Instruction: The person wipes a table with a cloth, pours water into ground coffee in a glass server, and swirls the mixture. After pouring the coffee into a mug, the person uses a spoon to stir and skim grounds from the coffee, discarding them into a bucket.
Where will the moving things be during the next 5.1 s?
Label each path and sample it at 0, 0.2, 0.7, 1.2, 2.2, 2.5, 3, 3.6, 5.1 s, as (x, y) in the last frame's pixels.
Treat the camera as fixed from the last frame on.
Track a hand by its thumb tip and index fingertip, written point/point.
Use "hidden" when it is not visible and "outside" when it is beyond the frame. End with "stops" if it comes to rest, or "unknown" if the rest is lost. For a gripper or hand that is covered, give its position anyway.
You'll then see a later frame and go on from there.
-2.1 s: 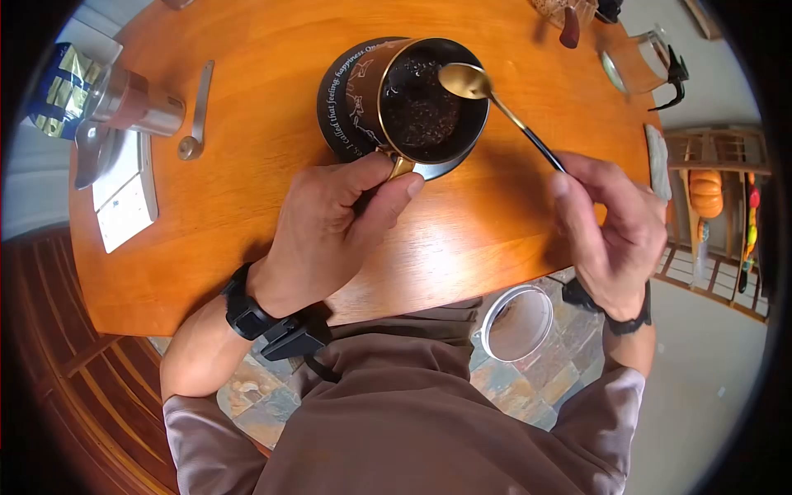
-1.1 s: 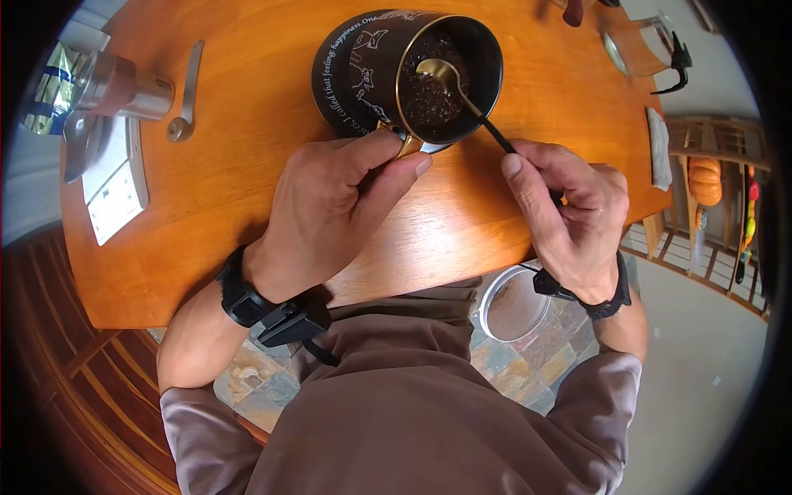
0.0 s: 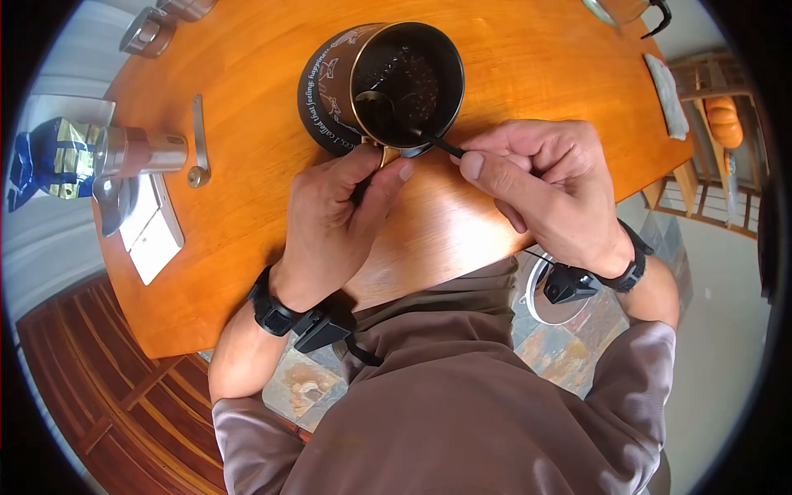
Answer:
black mug with gold rim and handle: (397, 89) (396, 89) (395, 89) (397, 88) (394, 86) (393, 87) (390, 87) (391, 87) (358, 81)
gold spoon with black handle: (428, 139) (439, 121) (474, 104) (433, 148) (455, 110) (427, 137) (413, 142) (425, 137) (558, 304)
left hand: (395, 170)/(388, 185) (402, 167)/(387, 194) (394, 168)/(395, 179) (400, 171)/(384, 192) (400, 165)/(394, 186) (398, 165)/(395, 185) (395, 168)/(393, 185) (398, 166)/(395, 185) (321, 144)/(331, 160)
right hand: (477, 162)/(465, 171) (489, 150)/(473, 159) (518, 146)/(522, 149) (485, 184)/(482, 185) (482, 136)/(479, 141) (463, 159)/(456, 158) (442, 168)/(439, 167) (474, 177)/(458, 169) (553, 307)/(551, 305)

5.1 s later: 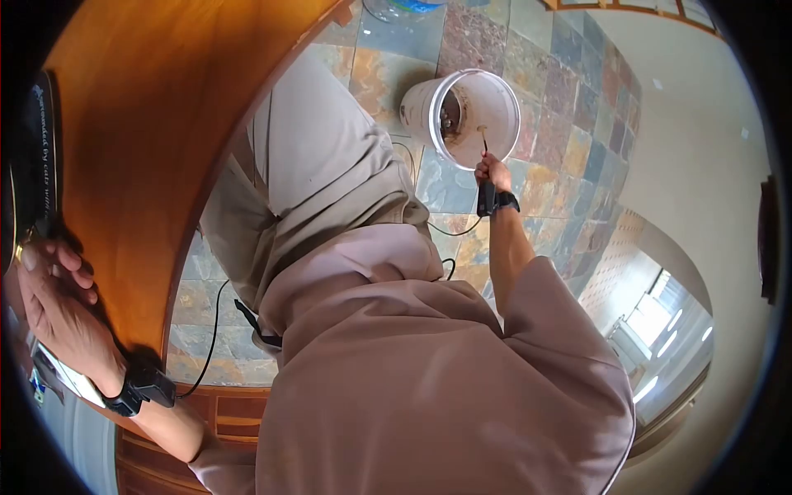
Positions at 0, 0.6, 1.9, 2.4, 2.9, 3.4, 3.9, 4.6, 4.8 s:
gold spoon with black handle: (485, 144) outside hidden hidden hidden hidden hidden hidden hidden
left hand: (33, 257)/(54, 246) (30, 245)/(62, 249) (49, 235)/(57, 246) (49, 237)/(55, 233) (50, 236)/(57, 235) (51, 232)/(62, 243) (54, 231)/(66, 249) stops
right hand: (481, 149)/(478, 148) outside unknown

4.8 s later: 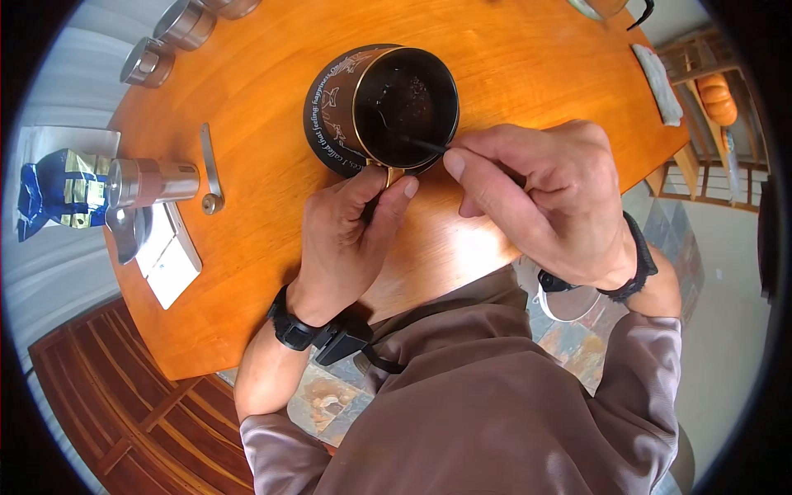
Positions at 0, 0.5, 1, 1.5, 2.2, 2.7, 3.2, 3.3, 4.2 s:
black mug with gold rim and handle: (395, 109) (394, 108) (391, 109) (391, 109) (386, 110) (380, 103) (375, 105) stops
gold spoon with black handle: (421, 144) (461, 103) (452, 127) (439, 147) (427, 147) (424, 123) (430, 128) (436, 129) (453, 94)
left hand: (407, 190)/(393, 206) (407, 186)/(396, 210) (406, 185)/(394, 211) (405, 185)/(398, 204) (395, 184)/(399, 199) (390, 175)/(388, 198) (387, 179)/(377, 204) (385, 180)/(376, 205) (388, 190)/(369, 216)
right hand: (467, 159)/(463, 162) (509, 126)/(509, 128) (489, 147)/(492, 144) (468, 164)/(465, 155) (480, 178)/(473, 156) (483, 146)/(476, 131) (492, 159)/(487, 128) (496, 155)/(493, 125) (509, 114)/(507, 101)

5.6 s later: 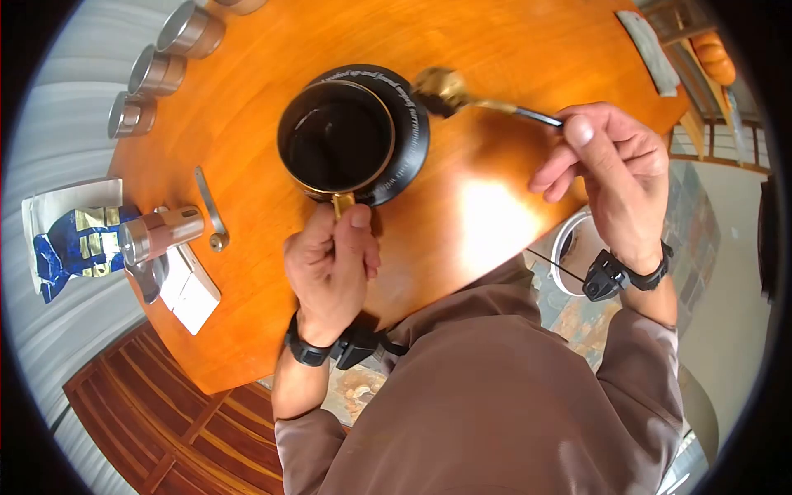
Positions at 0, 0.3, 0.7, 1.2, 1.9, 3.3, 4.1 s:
black mug with gold rim and handle: (337, 139) (338, 143) (326, 145) (326, 138) (332, 146) (370, 148) (343, 136)
gold spoon with black handle: (507, 108) (675, 174) (651, 282) (561, 287) (660, 139) (417, 122) (397, 103)
left hand: (357, 208)/(364, 236) (331, 202)/(357, 223) (297, 195)/(320, 195) (292, 196)/(311, 193) (355, 206)/(371, 227) (375, 228)/(386, 235) (361, 209)/(375, 218)
right hand: (573, 127)/(549, 132) (689, 205)/(668, 195) (649, 293)/(640, 293) (561, 287)/(556, 292) (692, 174)/(672, 153) (462, 120)/(460, 108) (433, 100)/(428, 85)

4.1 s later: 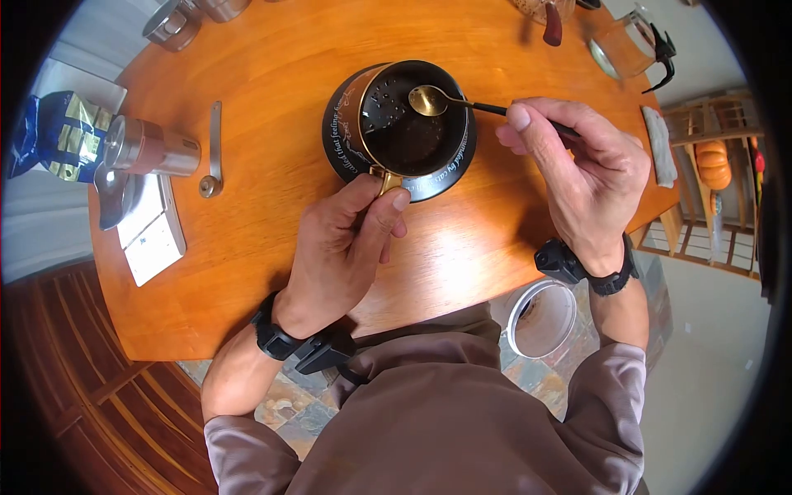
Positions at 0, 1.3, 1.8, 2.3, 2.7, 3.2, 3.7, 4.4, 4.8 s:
black mug with gold rim and handle: (408, 120) (413, 128) (413, 129) (411, 127) (407, 129) (406, 131) (397, 136) stops
gold spoon with black handle: (485, 108) (487, 130) (479, 137) (473, 147) (469, 154) (467, 159) (458, 173) (450, 184) (465, 183)
left hand: (400, 197)/(406, 213) (415, 207)/(413, 217) (412, 206)/(416, 209) (412, 208)/(414, 212) (408, 207)/(412, 214) (409, 206)/(414, 206) (402, 212)/(409, 210) stops
right hand: (519, 117)/(517, 105) (520, 139)/(516, 132) (515, 141)/(502, 135) (506, 148)/(491, 140) (500, 156)/(487, 145) (496, 163)/(486, 152) (480, 191)/(482, 187) (479, 216)/(489, 200) (504, 220)/(513, 200)

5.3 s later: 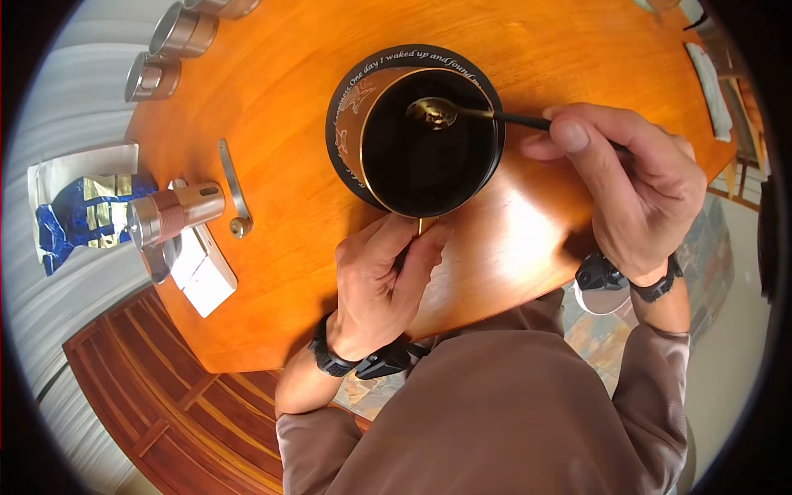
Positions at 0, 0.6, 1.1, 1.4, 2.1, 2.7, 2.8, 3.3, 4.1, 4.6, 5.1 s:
black mug with gold rim and handle: (422, 140) (425, 136) (423, 136) (422, 135) (419, 129) (398, 110) (410, 109) (679, 215) (686, 304) (677, 319) (672, 324)
gold spoon with black handle: (500, 116) (499, 137) (491, 162) (485, 173) (468, 193) (463, 159) (485, 151) (712, 267) (696, 327) (680, 335) (675, 336)
left hand: (430, 228)/(433, 232) (440, 230)/(424, 242) (440, 232)/(424, 241) (439, 230)/(422, 244) (435, 224)/(426, 239) (414, 209)/(402, 250) (423, 211)/(410, 254) (650, 289)/(619, 316) (672, 327)/(659, 335) (666, 336)/(653, 340) (662, 339)/(650, 343)
right hand: (570, 126)/(554, 116) (555, 143)/(548, 129) (542, 164)/(533, 152) (545, 172)/(530, 170) (514, 214)/(520, 194) (543, 152)/(527, 139) (586, 142)/(551, 140) (748, 268)/(730, 260) (708, 334)/(701, 329) (693, 348)/(685, 338) (687, 350)/(680, 342)

